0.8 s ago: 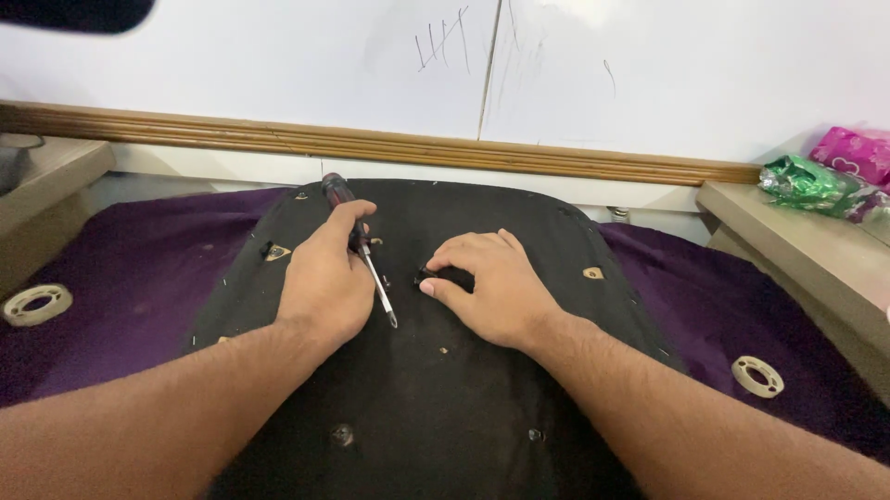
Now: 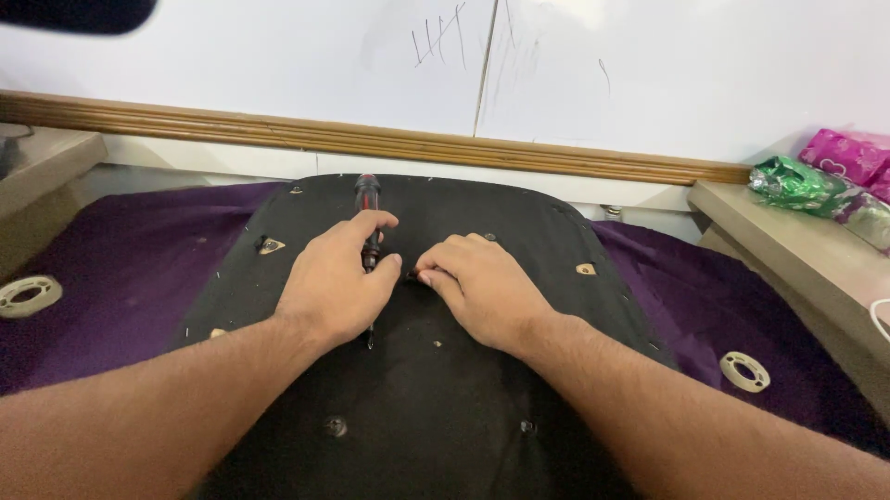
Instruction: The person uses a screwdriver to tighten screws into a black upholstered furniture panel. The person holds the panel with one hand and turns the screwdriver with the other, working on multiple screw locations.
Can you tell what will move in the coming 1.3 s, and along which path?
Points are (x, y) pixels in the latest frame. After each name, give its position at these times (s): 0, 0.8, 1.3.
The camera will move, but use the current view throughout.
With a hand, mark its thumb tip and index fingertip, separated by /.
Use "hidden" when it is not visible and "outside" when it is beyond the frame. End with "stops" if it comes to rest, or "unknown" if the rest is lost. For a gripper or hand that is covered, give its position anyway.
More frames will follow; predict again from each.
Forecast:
small black screw: (413, 275) (424, 271) (433, 259)
right hand: (426, 278)/(422, 274) (425, 283)/(420, 272) (528, 219)/(535, 205)

